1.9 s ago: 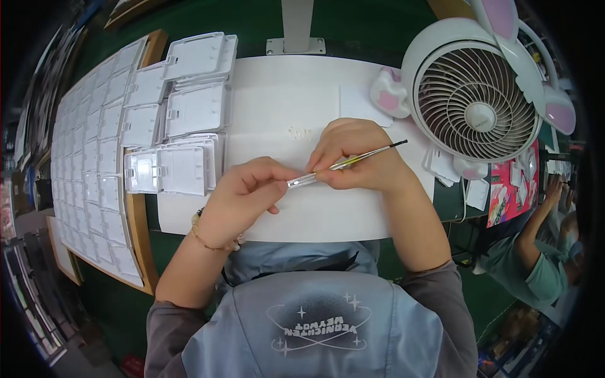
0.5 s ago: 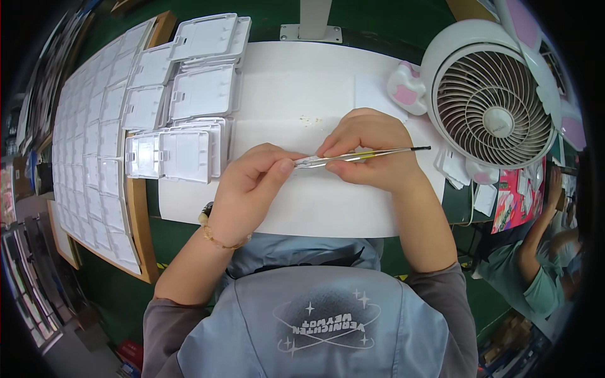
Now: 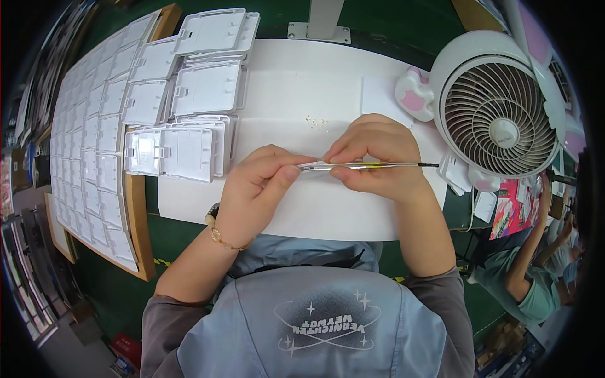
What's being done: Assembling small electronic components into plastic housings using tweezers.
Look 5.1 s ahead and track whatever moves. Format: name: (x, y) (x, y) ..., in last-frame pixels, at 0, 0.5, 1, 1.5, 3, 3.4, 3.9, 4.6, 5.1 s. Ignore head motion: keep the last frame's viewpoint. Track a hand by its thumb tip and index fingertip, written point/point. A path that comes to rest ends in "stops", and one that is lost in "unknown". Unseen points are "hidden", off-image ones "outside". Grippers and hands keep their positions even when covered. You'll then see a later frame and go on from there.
white plastic housing: (328, 168) (333, 168) (332, 172) (335, 172) (328, 179) stops
left hand: (296, 170)/(306, 162) (298, 167)/(310, 164) (298, 169)/(311, 165) (300, 169)/(313, 165) (299, 177)/(306, 173) (295, 183)/(298, 178) (295, 183)/(299, 180) (296, 188)/(304, 181) (298, 187)/(304, 180)

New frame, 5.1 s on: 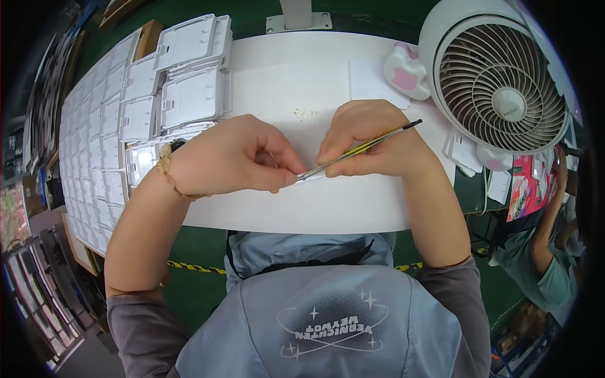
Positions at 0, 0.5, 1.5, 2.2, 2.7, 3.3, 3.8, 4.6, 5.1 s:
yellow metal tweezers: (362, 148) (364, 148) (370, 123) (372, 123) (375, 122) (368, 122) (363, 122) stops
white plastic housing: (320, 175) (324, 175) (347, 192) (340, 179) (339, 179) (340, 179) (340, 179) (338, 177) (338, 171)
left hand: (290, 184)/(298, 176) (291, 184)/(296, 177) (320, 211)/(330, 192) (321, 194)/(326, 178) (320, 193)/(324, 177) unknown
right hand: (330, 178)/(333, 163) (333, 181)/(334, 162) (342, 133)/(345, 120) (344, 133)/(347, 121) (347, 131)/(350, 119) (342, 129)/(344, 117) (336, 131)/(340, 118) (332, 130)/(336, 119) (329, 130)/(334, 119)

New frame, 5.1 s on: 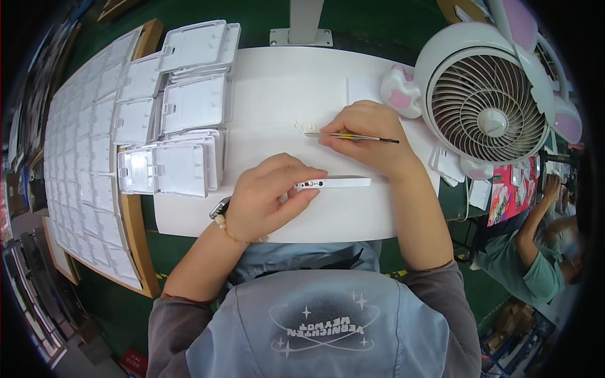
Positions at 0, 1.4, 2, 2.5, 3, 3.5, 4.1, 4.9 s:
yellow metal tweezers: (353, 137) (366, 128) (354, 150) (349, 155) (349, 161) (348, 169) (349, 171) (360, 161)
white plastic housing: (336, 182) (329, 173) (305, 179) (303, 177) (304, 184) (302, 192) (303, 193) (307, 194)
left hand: (312, 192)/(323, 175) (306, 188)/(301, 146) (287, 193)/(289, 177) (287, 190)/(287, 176) (281, 193)/(288, 176) (282, 199)/(279, 196) (285, 201)/(282, 200) (285, 204)/(282, 199)
right hand: (325, 143)/(331, 133) (338, 130)/(340, 134) (328, 166)/(327, 159) (322, 175)/(322, 165) (320, 182)/(320, 172) (320, 197)/(326, 183) (322, 200)/(327, 185) (330, 194)/(332, 176)

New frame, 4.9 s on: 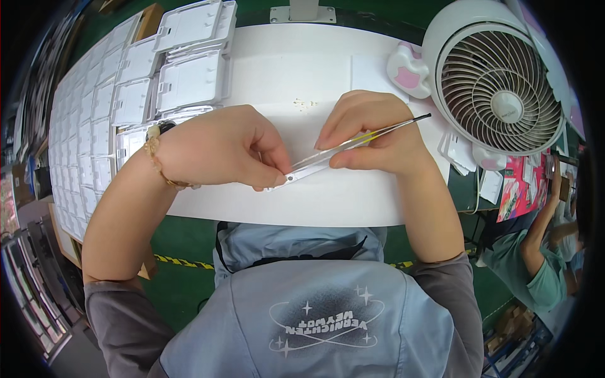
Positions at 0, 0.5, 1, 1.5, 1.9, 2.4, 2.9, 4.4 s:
yellow metal tweezers: (363, 140) (360, 148) (358, 149) (357, 151) (357, 153) (354, 152) (362, 150) (370, 100)
white plastic housing: (304, 173) (305, 176) (305, 176) (305, 177) (306, 178) (305, 180) (309, 181) (334, 182)
left hand: (280, 183)/(279, 178) (284, 184)/(280, 180) (280, 184)/(284, 178) (284, 181)/(283, 180) (284, 182)/(283, 181) (283, 187)/(280, 184) (286, 189)/(285, 185) (169, 48)/(171, 37)
right hand: (329, 174)/(332, 154) (328, 174)/(335, 158) (323, 175)/(327, 163) (322, 179)/(331, 162) (323, 178)/(328, 164) (322, 186)/(331, 167) (330, 182)/(334, 166) (337, 106)/(341, 95)

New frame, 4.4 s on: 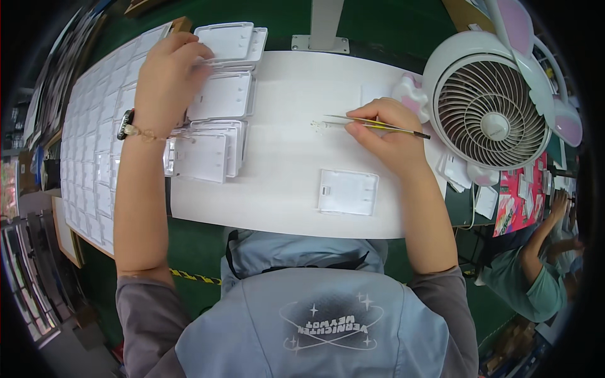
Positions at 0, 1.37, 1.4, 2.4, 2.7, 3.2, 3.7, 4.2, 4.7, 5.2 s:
yellow metal tweezers: (378, 125) (374, 132) (374, 133) (369, 133) (377, 132) (378, 132) (380, 132) (375, 132) (371, 130) (368, 128)
white plastic housing: (221, 43) (337, 174) (337, 176) (326, 178) (319, 171) (318, 163) (322, 167) stops
left hand: (202, 62)/(205, 51) (331, 195)/(341, 180) (331, 196)/(342, 181) (313, 196)/(320, 182) (305, 188)/(312, 171) (305, 172)/(314, 161) (307, 176)/(318, 163) stops

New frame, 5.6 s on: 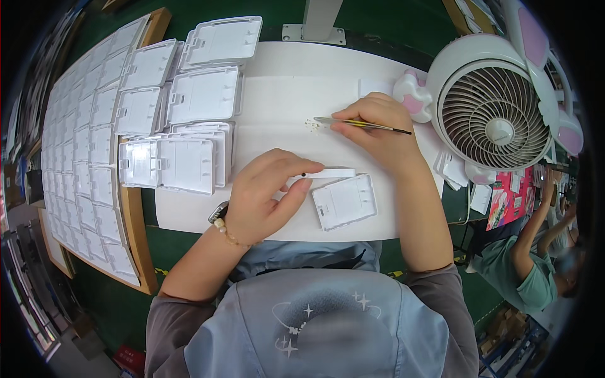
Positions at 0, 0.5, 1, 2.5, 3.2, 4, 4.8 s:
yellow metal tweezers: (363, 124) (378, 120) (368, 125) (360, 144) (359, 150) (373, 134) (372, 128)
white plastic housing: (320, 174) (318, 165) (319, 163) (314, 156) (311, 168) (317, 165) (336, 180)
left hand: (304, 181)/(316, 167) (300, 175)/(294, 138) (298, 174)/(299, 137) (300, 167)/(307, 147) (289, 170)/(290, 168) (288, 173)/(291, 169) (311, 194)/(316, 180)
right hand: (336, 130)/(341, 118) (342, 122)/(347, 123) (340, 126)/(339, 130) (332, 156)/(329, 148) (333, 169)/(332, 158) (346, 153)/(344, 139) (346, 132)/(353, 123)

